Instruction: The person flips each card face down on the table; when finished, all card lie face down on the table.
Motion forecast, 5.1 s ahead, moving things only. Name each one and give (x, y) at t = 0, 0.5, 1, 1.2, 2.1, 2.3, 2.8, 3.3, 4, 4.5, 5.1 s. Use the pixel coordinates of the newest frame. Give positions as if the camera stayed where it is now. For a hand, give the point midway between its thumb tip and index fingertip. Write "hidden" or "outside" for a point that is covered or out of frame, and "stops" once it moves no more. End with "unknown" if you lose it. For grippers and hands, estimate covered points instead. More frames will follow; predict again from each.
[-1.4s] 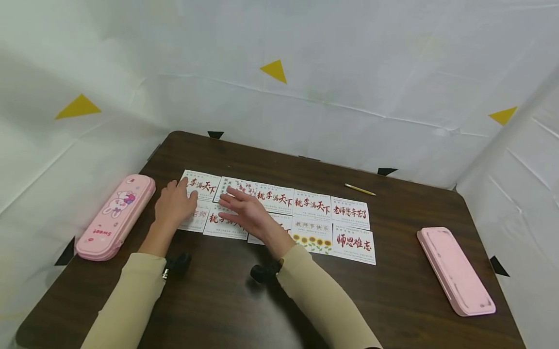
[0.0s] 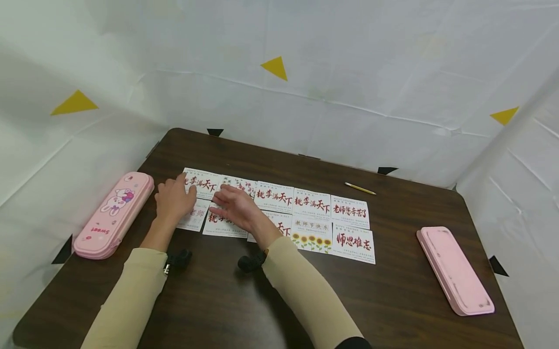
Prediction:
white card with red calligraphy: (200, 183) (199, 183) (196, 179) (200, 181) (207, 172) (203, 171) (198, 177) (197, 183) (191, 183) stops
left hand: (194, 180) (191, 177) (188, 176) (187, 174) (184, 164) (186, 162) (190, 166) (193, 172) (198, 172) (226, 181) (225, 181)
right hand: (226, 186) (227, 187) (226, 187) (225, 187) (234, 176) (230, 179) (222, 185) (218, 188) (234, 187) (257, 193) (258, 192)

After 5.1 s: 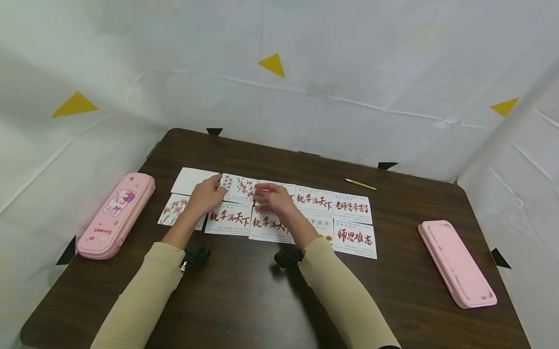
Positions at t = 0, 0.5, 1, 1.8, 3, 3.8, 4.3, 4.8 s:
left hand: (226, 180) (225, 178) (225, 176) (220, 174) (217, 169) (221, 173) (223, 175) unknown

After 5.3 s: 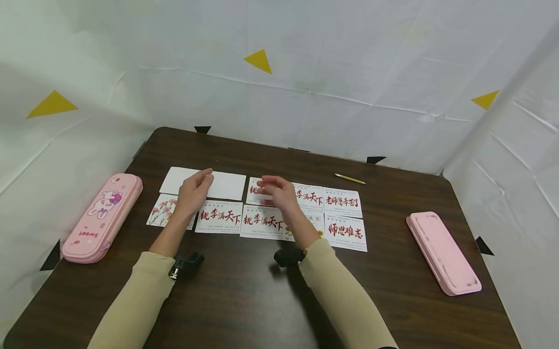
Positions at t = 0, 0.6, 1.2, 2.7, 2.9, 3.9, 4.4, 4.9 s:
white card with red calligraphy: (266, 192) (266, 192) (267, 192) (267, 182) (269, 180) (263, 189) stops
left hand: (217, 172) (250, 179) (254, 181) (248, 174) stops
right hand: (266, 181) (292, 190) (291, 190) (289, 181) (290, 177) (287, 186) (285, 187) (293, 185)

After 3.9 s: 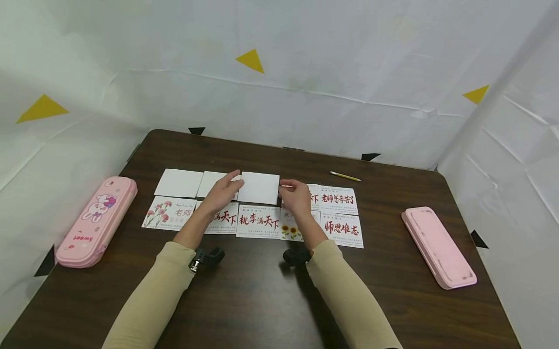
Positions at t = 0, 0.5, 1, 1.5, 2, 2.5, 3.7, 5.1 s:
left hand: (245, 175) (246, 177) (245, 175) (275, 181) (286, 185) (285, 185) (284, 179) (284, 180)
right hand: (282, 185) (281, 186) (288, 184) (324, 187) stops

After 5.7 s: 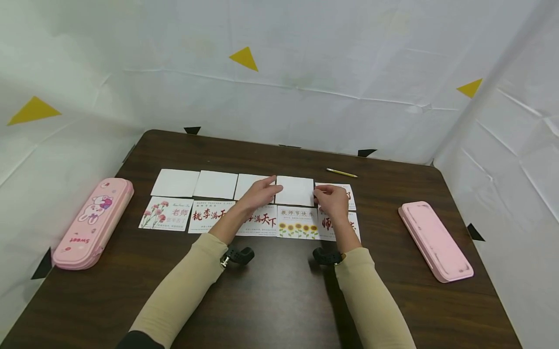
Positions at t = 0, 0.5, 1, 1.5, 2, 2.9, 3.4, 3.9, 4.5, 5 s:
white card with a line of small red characters: (335, 197) (335, 197) (335, 197) (335, 197) (335, 196) (338, 189) (338, 186) (336, 191) (335, 193) (334, 195)
left hand: (281, 181) (288, 181) (318, 183) (322, 185) (321, 184) stops
right hand: (316, 188) (328, 186) (354, 190) (352, 193) (352, 193) (359, 189) (358, 181) (356, 188) (354, 192) (354, 192)

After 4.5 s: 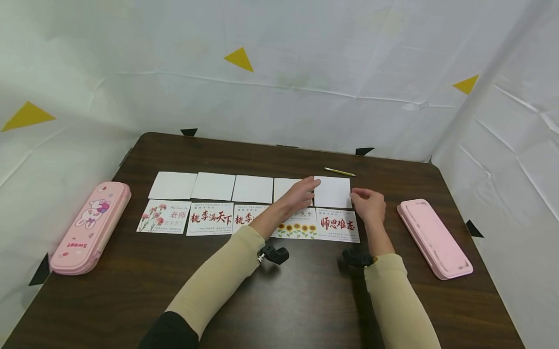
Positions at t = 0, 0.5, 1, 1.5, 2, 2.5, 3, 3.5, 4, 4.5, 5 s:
white card with pink carnations: (163, 216) (163, 216) (163, 216) (163, 216) (163, 216) (165, 216) (165, 217) (165, 215) (172, 212) (169, 205) (162, 214)
right hand: (353, 191) (352, 191) (354, 190) (307, 189) (214, 215) (197, 217) (196, 218) (197, 216) (204, 207) (201, 205) (192, 216)

